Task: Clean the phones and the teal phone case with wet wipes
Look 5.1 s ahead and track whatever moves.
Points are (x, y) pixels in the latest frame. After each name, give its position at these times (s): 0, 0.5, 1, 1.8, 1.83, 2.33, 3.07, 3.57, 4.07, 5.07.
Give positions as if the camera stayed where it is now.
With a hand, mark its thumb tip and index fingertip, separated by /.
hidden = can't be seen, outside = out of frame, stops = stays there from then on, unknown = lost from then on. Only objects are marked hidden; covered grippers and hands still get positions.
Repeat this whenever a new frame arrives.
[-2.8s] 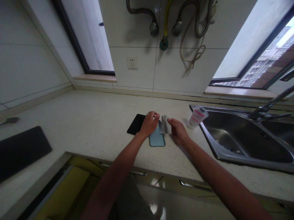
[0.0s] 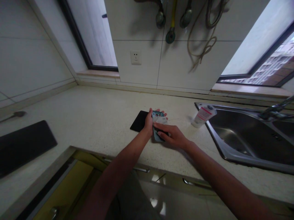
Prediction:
teal phone case: (158, 125) (157, 124) (156, 124) (161, 133) (161, 133) (163, 135) (157, 127) (160, 131) (162, 135) (162, 116)
white wet wipe: (160, 122) (154, 132) (161, 129) (162, 124) (163, 123) (162, 119) (160, 137) (164, 121) (160, 123) (171, 120)
left hand: (151, 108)/(159, 110) (150, 108)/(157, 110) (147, 109)/(155, 110) (160, 113)/(167, 116) (160, 113)/(167, 117) (163, 113)/(167, 120) (153, 110)/(161, 113) (158, 111)/(166, 114) (161, 112)/(167, 117) (156, 109)/(158, 111)
right hand: (159, 134)/(153, 126) (157, 138)/(150, 134) (163, 135)/(160, 133) (165, 128)/(160, 121) (167, 127)/(160, 121) (165, 123)/(161, 121) (165, 142)/(160, 145) (167, 126)/(162, 125) (162, 124)/(157, 122) (168, 124)/(169, 122)

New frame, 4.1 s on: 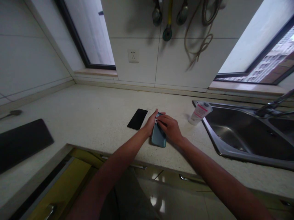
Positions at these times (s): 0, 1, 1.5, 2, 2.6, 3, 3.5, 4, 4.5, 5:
teal phone case: (159, 132) (159, 113) (153, 115) (159, 122) (158, 118) (154, 118) (161, 125) (161, 133) (159, 119) (159, 121)
white wet wipe: (157, 120) (167, 117) (160, 133) (160, 115) (152, 126) (152, 130) (165, 113) (162, 113) (156, 118) (161, 116)
left hand: (158, 110)/(164, 114) (153, 107)/(155, 109) (152, 110)/(155, 100) (155, 107)/(164, 108) (152, 108)/(162, 108) (144, 108)/(154, 104) (158, 110)/(167, 109) (158, 110)/(173, 113) (150, 107)/(166, 109) (152, 107)/(164, 107)
right hand: (158, 121)/(154, 120) (164, 121)/(166, 119) (164, 127)/(166, 128) (158, 122)/(158, 112) (151, 135)/(148, 121) (157, 137)/(150, 130) (161, 122)/(164, 109) (160, 124)/(160, 109) (156, 132)/(149, 123) (161, 123)/(158, 115)

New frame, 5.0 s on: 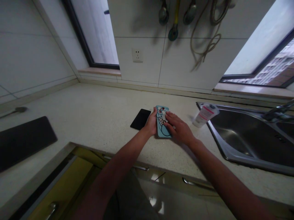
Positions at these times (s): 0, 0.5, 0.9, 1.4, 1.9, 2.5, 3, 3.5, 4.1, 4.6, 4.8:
teal phone case: (163, 122) (166, 125) (165, 126) (165, 124) (165, 123) (163, 122) (165, 125) (168, 128) (165, 128) stops
black smartphone: (141, 119) (141, 119) (141, 119) (141, 119) (141, 119) (141, 119) (141, 119) (141, 119) (145, 117) (151, 118) (153, 118)
white wet wipe: (165, 117) (172, 116) (174, 115) (170, 115) (175, 120) (175, 120) (180, 117) (180, 116) (179, 117) stops
left hand: (156, 108)/(169, 108) (160, 109)/(173, 110) (161, 109)/(174, 115) (161, 108)/(174, 112) (159, 108)/(173, 111) (160, 107)/(170, 109) (173, 116)/(163, 108) (167, 121)/(167, 117) (149, 118)/(140, 113) (153, 107)/(152, 112) (148, 106)/(159, 111)
right hand: (165, 124)/(162, 115) (171, 119)/(168, 111) (174, 117)/(171, 110) (170, 119)/(168, 115) (174, 117)/(172, 115) (177, 114)/(174, 113) (179, 112)/(180, 117) (181, 112)/(183, 115) (180, 114)/(181, 116) (179, 115)/(179, 116) (178, 115)/(178, 116)

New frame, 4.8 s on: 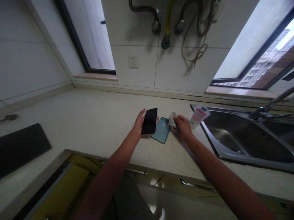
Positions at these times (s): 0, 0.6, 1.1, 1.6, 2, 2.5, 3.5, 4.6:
black smartphone: (150, 122) (161, 134) (152, 121) (158, 126) (162, 132) (162, 127) (150, 120) (161, 129)
white wet wipe: (172, 120) (157, 119) (154, 130) (159, 115) (160, 114) (156, 119) (161, 122) (165, 116)
left hand: (145, 110)/(155, 115) (150, 114)/(168, 119) (142, 111)/(154, 109) (151, 114)/(161, 114) (153, 114)/(168, 116) (147, 113)/(166, 117) (141, 111)/(152, 108) (155, 115)/(168, 118)
right hand: (173, 118)/(174, 118) (155, 134)/(151, 123) (158, 140)/(152, 138) (159, 126)/(159, 113) (160, 123)/(159, 112) (153, 133)/(147, 127) (164, 131)/(160, 129) (167, 117)/(165, 116)

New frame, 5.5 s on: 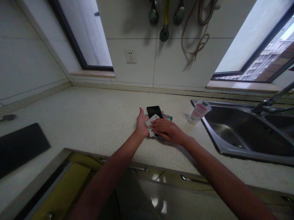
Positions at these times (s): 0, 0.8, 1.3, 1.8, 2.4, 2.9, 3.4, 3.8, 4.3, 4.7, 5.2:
teal phone case: (168, 119) (168, 119) (168, 119) (164, 126) (157, 122) (158, 122) (155, 120) (156, 116) (158, 113) (157, 118) (156, 121)
black smartphone: (155, 118) (152, 120) (154, 122) (156, 122) (158, 121) (160, 121) (156, 119) (157, 115) (159, 113) (157, 117) (156, 121)
white wet wipe: (153, 125) (179, 121) (174, 129) (171, 128) (169, 128) (170, 129) (169, 134) (169, 134) (171, 132) (170, 134) (172, 131)
left hand: (142, 107)/(161, 110) (154, 113)/(152, 113) (155, 119)/(155, 116) (155, 116)/(156, 115) (160, 116)/(156, 111) (157, 111)/(156, 115) (151, 110)/(152, 114) (157, 113)/(153, 109) (159, 122)/(157, 116) (153, 115)/(153, 121) (153, 117)/(152, 123)
right hand: (156, 132)/(150, 133) (177, 114)/(177, 116) (169, 123)/(171, 125) (167, 119)/(165, 120) (162, 119)/(162, 114) (162, 119)/(161, 117) (158, 127)/(161, 128) (158, 127)/(159, 126) (160, 123)/(161, 124) (158, 126)/(164, 132) (163, 123)/(167, 129)

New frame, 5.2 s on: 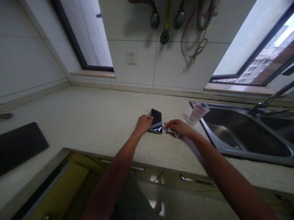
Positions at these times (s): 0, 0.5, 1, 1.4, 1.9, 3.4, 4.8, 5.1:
teal phone case: (156, 122) (154, 122) (154, 122) (154, 122) (155, 122) (150, 118) (154, 118) (155, 119)
black smartphone: (156, 121) (154, 122) (154, 122) (154, 122) (155, 121) (150, 118) (154, 118) (156, 119)
white wet wipe: (172, 131) (176, 125) (181, 125) stops
left hand: (153, 118)/(152, 124) (147, 117)/(145, 121) (142, 114)/(140, 123) (144, 116)/(142, 125) (160, 122)/(148, 114) (157, 117)/(144, 108) (156, 112)/(149, 108) (159, 112)/(153, 108)
right hand: (163, 123)/(167, 130) (174, 119)/(174, 119) (151, 137)/(163, 142) (155, 129)/(165, 137) (162, 124)/(159, 125) (158, 124)/(157, 119) (157, 130)/(159, 126) (159, 130)/(159, 123)

